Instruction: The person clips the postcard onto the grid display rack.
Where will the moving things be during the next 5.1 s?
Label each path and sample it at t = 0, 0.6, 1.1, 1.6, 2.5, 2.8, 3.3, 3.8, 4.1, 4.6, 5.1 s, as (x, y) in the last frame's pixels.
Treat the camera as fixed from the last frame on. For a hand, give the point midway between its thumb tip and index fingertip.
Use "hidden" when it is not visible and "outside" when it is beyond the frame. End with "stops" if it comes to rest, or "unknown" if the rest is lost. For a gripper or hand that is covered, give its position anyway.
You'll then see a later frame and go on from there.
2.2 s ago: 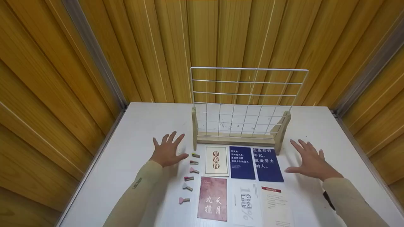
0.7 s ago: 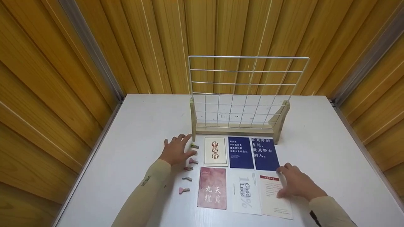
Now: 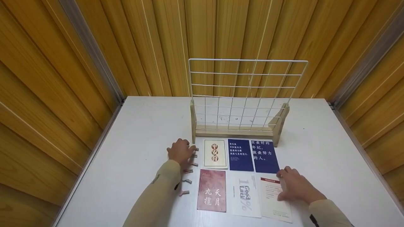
cream postcard with red header: (275, 199) (275, 199) (274, 196) (276, 193) (276, 182) (278, 176) (279, 145) (279, 127) (280, 116) (279, 100) (277, 96)
right hand: (280, 189) (279, 188) (280, 184) (285, 178) (289, 170) (291, 162) (295, 136) (297, 118) (298, 107) (296, 93) (293, 88)

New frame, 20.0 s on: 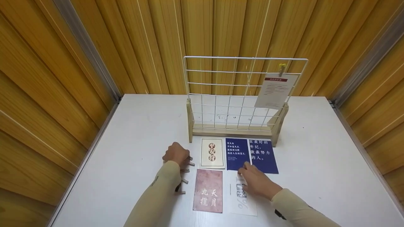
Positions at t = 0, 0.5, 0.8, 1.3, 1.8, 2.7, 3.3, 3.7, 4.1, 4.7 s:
white Good Luck postcard: (242, 192) (242, 192) (241, 193) (242, 193) (242, 190) (241, 178) (241, 159) (241, 147) (240, 131) (240, 111)
right hand: (243, 184) (245, 183) (247, 183) (244, 185) (246, 178) (250, 165) (253, 149) (254, 138) (254, 124) (255, 106)

